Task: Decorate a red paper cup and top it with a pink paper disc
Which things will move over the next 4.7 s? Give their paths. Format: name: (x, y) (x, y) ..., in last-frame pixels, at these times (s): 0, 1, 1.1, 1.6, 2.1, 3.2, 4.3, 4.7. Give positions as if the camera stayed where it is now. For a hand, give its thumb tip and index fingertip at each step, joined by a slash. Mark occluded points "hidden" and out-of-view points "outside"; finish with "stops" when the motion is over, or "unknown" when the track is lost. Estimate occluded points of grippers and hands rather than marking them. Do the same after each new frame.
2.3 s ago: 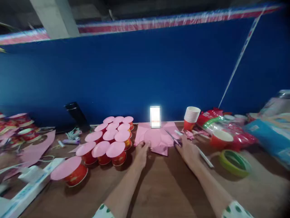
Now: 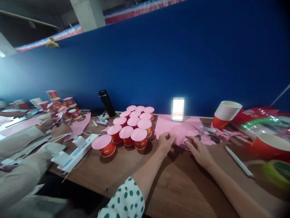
pink paper disc: (179, 136) (181, 137) (182, 137) (181, 137) (181, 137) (183, 139) (191, 151) (191, 156)
left hand: (176, 135)/(175, 137) (181, 139)/(178, 136) (181, 139)/(178, 136) (181, 140)/(179, 136) (181, 140)/(179, 136) (184, 142)/(180, 137) (182, 144)/(190, 135) (188, 143)/(186, 140)
right hand: (186, 141)/(185, 138) (189, 140)/(189, 136) (189, 140)/(189, 135) (190, 139)/(189, 135) (190, 139)/(189, 134) (186, 143)/(187, 136) (194, 144)/(188, 134) (191, 152)/(186, 137)

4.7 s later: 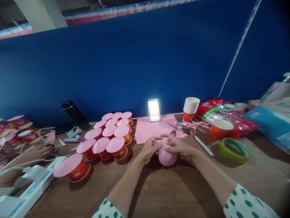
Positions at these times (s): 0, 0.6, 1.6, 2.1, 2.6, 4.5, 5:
pink paper disc: (167, 154) (160, 139) (160, 136) (160, 136) (160, 137) (162, 159) (162, 161)
left hand: (162, 142)/(162, 139) (154, 135)/(151, 132) (161, 141)/(159, 138) (161, 141)/(160, 138) (163, 141)/(161, 137) (157, 156)/(158, 156) (157, 156)/(159, 156)
right hand: (166, 150)/(162, 136) (163, 143)/(161, 135) (163, 141)/(164, 130) (163, 142)/(164, 131) (163, 142)/(164, 131) (174, 166)/(168, 163) (178, 158)/(174, 156)

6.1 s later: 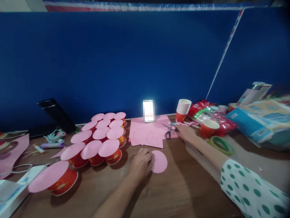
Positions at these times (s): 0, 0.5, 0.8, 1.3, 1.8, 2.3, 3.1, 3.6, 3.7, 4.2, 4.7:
white glue stick: (174, 124) (174, 124) (174, 123) (173, 128) (166, 155) (163, 163) (159, 163) (160, 164) (161, 165) (167, 157) (160, 164)
right hand: (178, 131)/(176, 129) (174, 124)/(175, 124) (175, 122)/(178, 121) (176, 124)/(175, 127) (165, 156)/(164, 156) (160, 164)/(162, 164) (155, 168)/(159, 166) (158, 168)/(156, 167) (158, 168)/(156, 167) (166, 155)/(166, 157) (158, 167)/(157, 167)

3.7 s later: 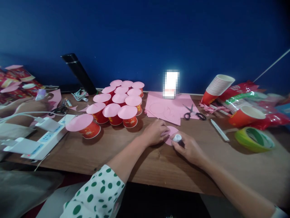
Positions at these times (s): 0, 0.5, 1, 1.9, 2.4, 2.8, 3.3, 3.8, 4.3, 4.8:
white glue stick: (177, 139) (186, 133) (177, 138) (177, 138) (180, 136) (177, 139) (177, 138) (179, 136) (176, 139) (179, 137)
right hand: (174, 141)/(171, 140) (186, 131)/(184, 133) (174, 139)/(172, 139) (172, 140)/(176, 143) (177, 136)/(177, 139) (171, 140)/(175, 142) (170, 142)/(176, 143) (175, 136)/(175, 138) (171, 140)/(173, 142) (175, 137)/(175, 137)

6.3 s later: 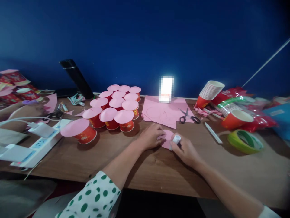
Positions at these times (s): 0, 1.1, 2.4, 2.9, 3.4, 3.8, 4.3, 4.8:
pink paper disc: (167, 139) (166, 138) (164, 137) (163, 137) (164, 139) (166, 132) (164, 122) (165, 122)
white glue stick: (175, 141) (192, 124) (207, 124) (202, 126) (198, 128) (201, 133) (201, 133) hidden
left hand: (165, 140)/(166, 136) (163, 138)/(168, 133) (162, 134)/(159, 130) (161, 134)/(160, 132) (160, 132)/(164, 128) (162, 126)/(160, 119) (161, 123)/(159, 123) (163, 126)/(161, 126)
right hand: (171, 141)/(173, 145) (189, 124)/(190, 122) (207, 125)/(208, 122) (202, 127)/(203, 126) (192, 127)/(191, 124) (176, 132)/(172, 129) (169, 125)/(171, 127) (170, 125)/(169, 127)

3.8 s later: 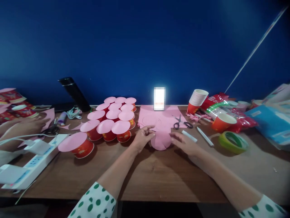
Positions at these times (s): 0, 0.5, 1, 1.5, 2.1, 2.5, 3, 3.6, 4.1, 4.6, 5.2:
pink paper disc: (161, 139) (158, 130) (159, 129) (159, 128) (159, 128) (159, 128) (162, 127) (165, 125) stops
left hand: (156, 134)/(155, 126) (156, 131)/(154, 131) (158, 134)/(156, 133) (159, 133)/(156, 133) (157, 132)/(156, 132) (158, 132)/(157, 133) (161, 130)/(158, 131) (162, 126)/(159, 128) stops
right hand: (170, 138)/(167, 136) (163, 132)/(165, 134) (164, 132)/(164, 134) (164, 133)/(164, 134) (165, 132)/(167, 136) (164, 133)/(164, 134) (166, 131)/(166, 133) (169, 128)/(171, 131) stops

